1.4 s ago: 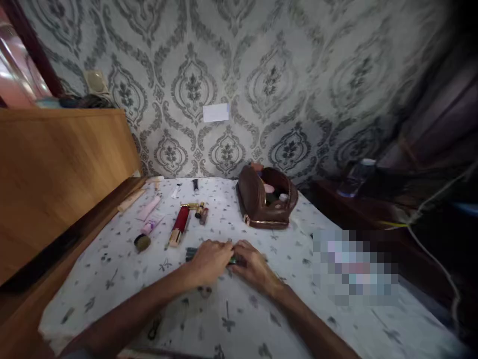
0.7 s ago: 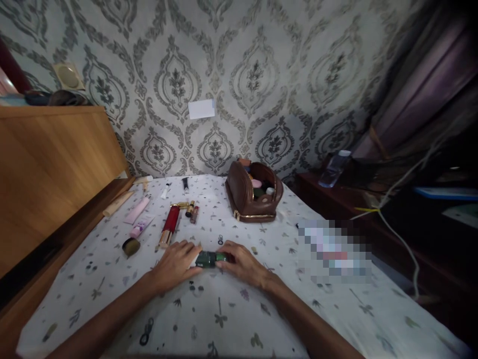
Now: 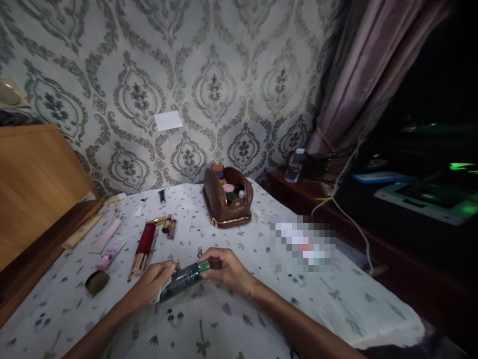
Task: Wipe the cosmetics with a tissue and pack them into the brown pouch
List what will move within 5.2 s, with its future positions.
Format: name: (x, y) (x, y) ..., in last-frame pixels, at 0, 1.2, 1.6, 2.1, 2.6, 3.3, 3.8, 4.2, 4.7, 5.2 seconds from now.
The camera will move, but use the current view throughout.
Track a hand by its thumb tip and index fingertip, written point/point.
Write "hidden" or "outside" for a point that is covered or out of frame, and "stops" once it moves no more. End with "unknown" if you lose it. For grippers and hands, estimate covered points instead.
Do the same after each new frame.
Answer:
dark green bottle: (184, 278) (228, 171) (216, 174) (218, 173) (219, 173) hidden hidden hidden hidden hidden
left hand: (176, 261)/(179, 272) (216, 190)/(219, 186) (217, 189)/(221, 185) (219, 190)/(223, 183) (220, 190)/(225, 183) (193, 202)/(194, 202) (132, 204)/(133, 206) (118, 198)/(118, 196) (122, 195)/(127, 190) (125, 194)/(131, 194)
right hand: (198, 276)/(199, 267) (233, 168)/(229, 165) (219, 174)/(213, 170) (217, 177)/(215, 173) (218, 177)/(217, 175) (221, 174)/(225, 178) (205, 231)/(216, 239) (171, 244)/(180, 251) (168, 237)/(177, 247) (168, 238)/(175, 247)

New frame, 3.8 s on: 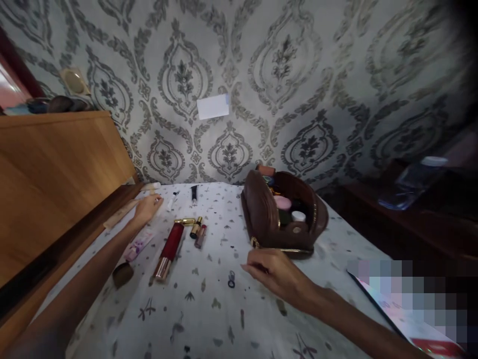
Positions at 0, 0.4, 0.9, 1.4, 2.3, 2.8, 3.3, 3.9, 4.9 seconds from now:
cream tube with white cap: (151, 186) (151, 186) hidden hidden (193, 200) (214, 238) (210, 262) (202, 257) (206, 269)
white tissue: hidden hidden hidden hidden (181, 208) (190, 236) (183, 266) hidden (190, 262)
red bottle with rose-gold cap: (170, 250) (170, 250) (170, 250) (170, 250) (170, 250) (166, 257) (163, 243) (157, 252) (157, 252)
small pink lip gloss: (200, 235) (200, 235) (200, 235) (200, 235) (200, 235) (199, 237) (197, 240) (181, 256) (181, 256)
left hand: (162, 199)/(163, 201) (151, 189)/(152, 186) (155, 185)/(161, 181) (158, 185)/(164, 185) (184, 193)/(185, 189) (201, 222)/(202, 221) (192, 251)/(196, 240) (226, 281)/(232, 264) (203, 235)/(201, 244)
right hand: (243, 263)/(256, 277) (195, 261)/(204, 273) (193, 250)/(202, 264) (193, 251)/(200, 264) (205, 242)/(210, 227) (213, 260)/(216, 239) (217, 286)/(214, 265) (217, 286)/(225, 246) (213, 284)/(204, 263)

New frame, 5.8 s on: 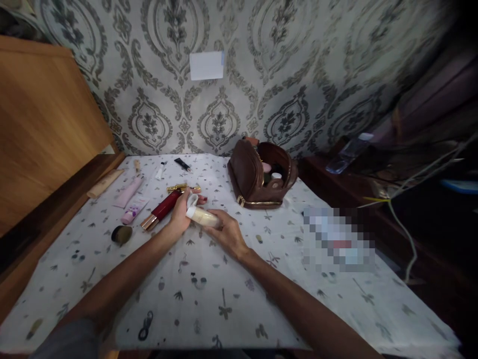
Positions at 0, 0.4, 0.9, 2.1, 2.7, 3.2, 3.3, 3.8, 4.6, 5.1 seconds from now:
cream tube with white cap: (204, 216) (210, 212) (215, 208) (213, 215) (217, 211) (213, 210) (214, 210) (222, 219) (208, 225) (211, 232)
white tissue: (191, 203) (199, 200) (196, 198) (200, 198) (210, 200) (196, 198) (202, 199) (224, 204) (218, 212) (223, 222)
left hand: (191, 186)/(198, 192) (199, 192)/(202, 197) (198, 194)/(198, 194) (202, 200)/(199, 195) (208, 206)/(209, 204) (202, 198)/(201, 194) (206, 201)/(204, 196) (216, 211)/(221, 204) (210, 211)/(220, 209) (214, 221)/(223, 220)
right hand: (205, 227)/(205, 212) (209, 222)/(211, 209) (215, 216)/(217, 206) (211, 222)/(212, 215) (219, 213)/(218, 212) (218, 214)/(214, 214) (217, 214)/(211, 215) (223, 211)/(213, 204) (215, 224)/(215, 211) (218, 238)/(221, 211)

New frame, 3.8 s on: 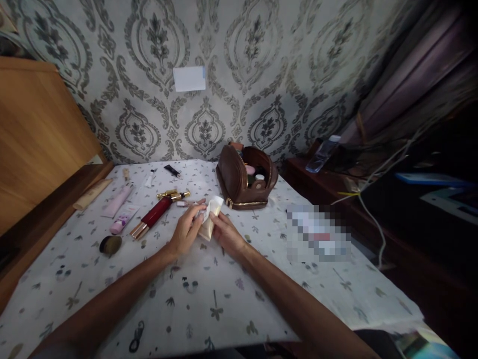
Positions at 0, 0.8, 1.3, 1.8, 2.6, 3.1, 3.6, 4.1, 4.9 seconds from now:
cream tube with white cap: (210, 221) (197, 228) (200, 235) (198, 236) (203, 233) (196, 234) (202, 237) (191, 232) (201, 233)
white tissue: (211, 206) (207, 215) (211, 224) (198, 230) (201, 241) (182, 239) (203, 244) (170, 224) (192, 231)
left hand: (203, 214)/(209, 207) (198, 215)/(208, 212) (203, 223)/(211, 222) (185, 232)/(192, 236) (195, 240)/(201, 238) (176, 238)/(181, 238) (197, 243)/(201, 243) (166, 225)/(169, 223) (186, 232)/(192, 231)
right hand: (209, 213)/(201, 207) (203, 226)/(204, 214) (208, 240)/(210, 214) (208, 241)/(209, 218) (207, 238)/(206, 232) (206, 242)/(202, 230) (205, 242)/(203, 236) (206, 236)/(207, 236) (208, 233)/(205, 230)

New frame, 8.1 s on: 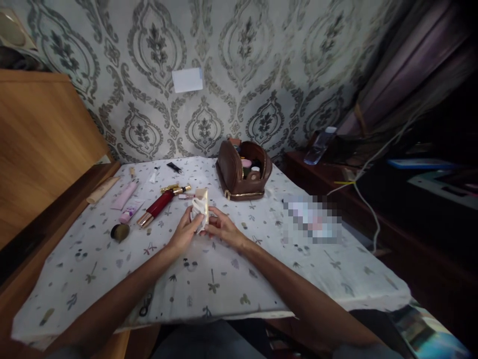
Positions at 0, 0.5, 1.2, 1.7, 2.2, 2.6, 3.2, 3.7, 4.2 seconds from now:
cream tube with white cap: (202, 205) (202, 208) (236, 192) (294, 125) (246, 128) (240, 132) (236, 137) hidden hidden
white tissue: (199, 212) (205, 210) (216, 206) (243, 142) (240, 154) (241, 153) (242, 150) (236, 138) (226, 147)
right hand: (202, 227)/(201, 211) (202, 225)/(201, 211) (231, 196)/(228, 194) (303, 116)/(299, 125) (250, 123)/(247, 125) (242, 126)/(239, 129) (238, 139)/(237, 141) (238, 145)/(233, 148) (233, 150)/(231, 148)

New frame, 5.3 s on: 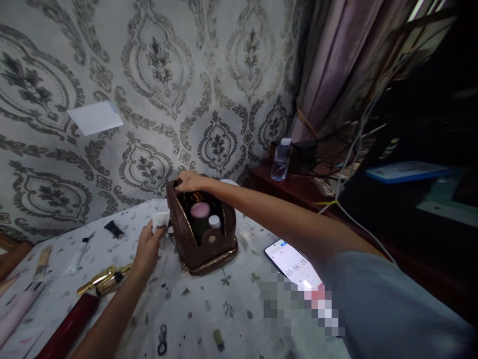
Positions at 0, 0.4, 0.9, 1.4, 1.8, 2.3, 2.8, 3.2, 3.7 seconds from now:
white tissue: (161, 220) (159, 229) (162, 236) (163, 244) (163, 245) (164, 245) (162, 244) (162, 245) (164, 253)
left hand: (167, 224)/(169, 214) (165, 232)/(166, 220) (167, 240)/(168, 229) (167, 248)/(169, 240) (167, 248)/(169, 239) (168, 248)/(170, 239) (169, 249)/(169, 239) (169, 250)/(167, 239) (162, 257)/(167, 240)
right hand: (174, 191)/(176, 189) (184, 182)/(176, 183) (183, 185)/(177, 186) (182, 190)/(179, 188) (182, 199)/(180, 188) (177, 193)/(177, 186) (183, 188)/(183, 184) (190, 197)/(184, 197) (179, 195)/(176, 200)

